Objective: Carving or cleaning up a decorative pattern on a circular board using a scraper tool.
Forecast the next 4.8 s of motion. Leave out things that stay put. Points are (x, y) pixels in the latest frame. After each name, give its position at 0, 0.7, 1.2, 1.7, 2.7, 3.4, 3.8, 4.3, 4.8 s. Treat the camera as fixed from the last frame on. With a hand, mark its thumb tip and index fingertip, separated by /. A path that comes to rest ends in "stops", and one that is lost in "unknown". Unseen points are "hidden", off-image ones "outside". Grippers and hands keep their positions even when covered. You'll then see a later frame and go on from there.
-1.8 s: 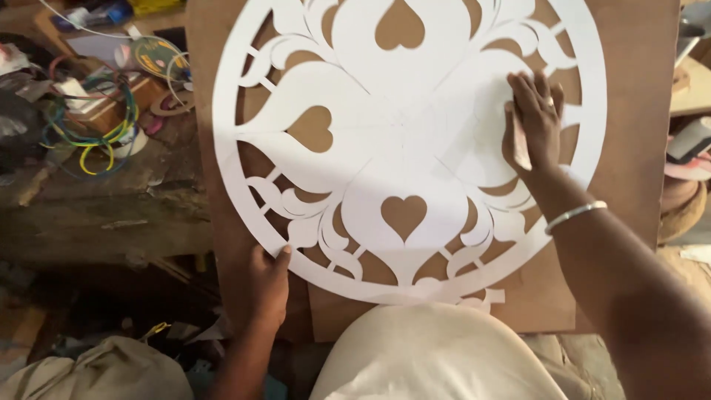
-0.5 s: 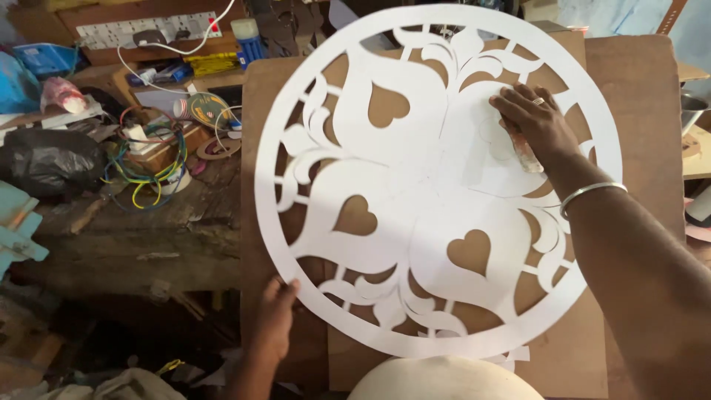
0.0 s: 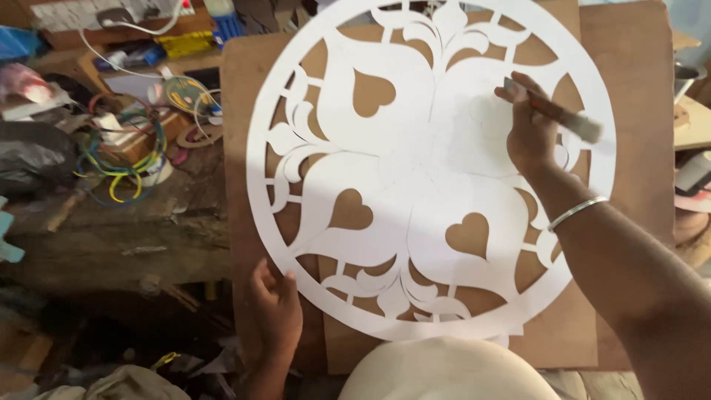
flat metal carving knife: (552, 110) (555, 105) (546, 103) (545, 101) (536, 99) stops
left hand: (294, 273)/(277, 267) (455, 204)/(442, 167) (456, 204)/(442, 165) (454, 203)/(441, 165) stops
right hand: (517, 94)/(511, 77) (512, 119)/(503, 129) (510, 119)/(496, 130) (508, 119)/(494, 129) (500, 116)/(488, 126) stops

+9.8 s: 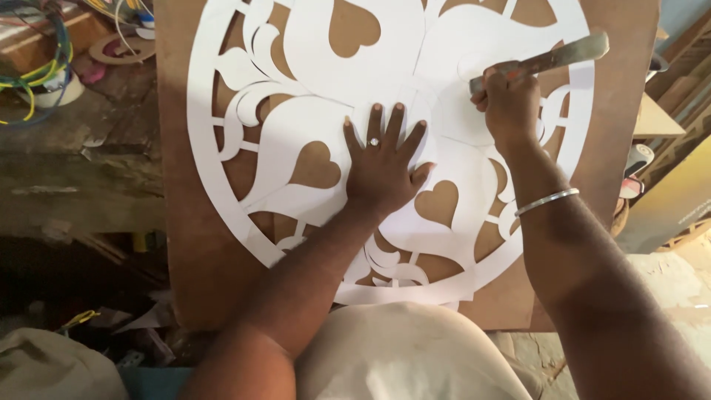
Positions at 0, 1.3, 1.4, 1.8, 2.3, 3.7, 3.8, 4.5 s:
flat metal carving knife: (539, 63) (533, 50) (534, 50) (532, 50) (525, 57) (530, 53) stops

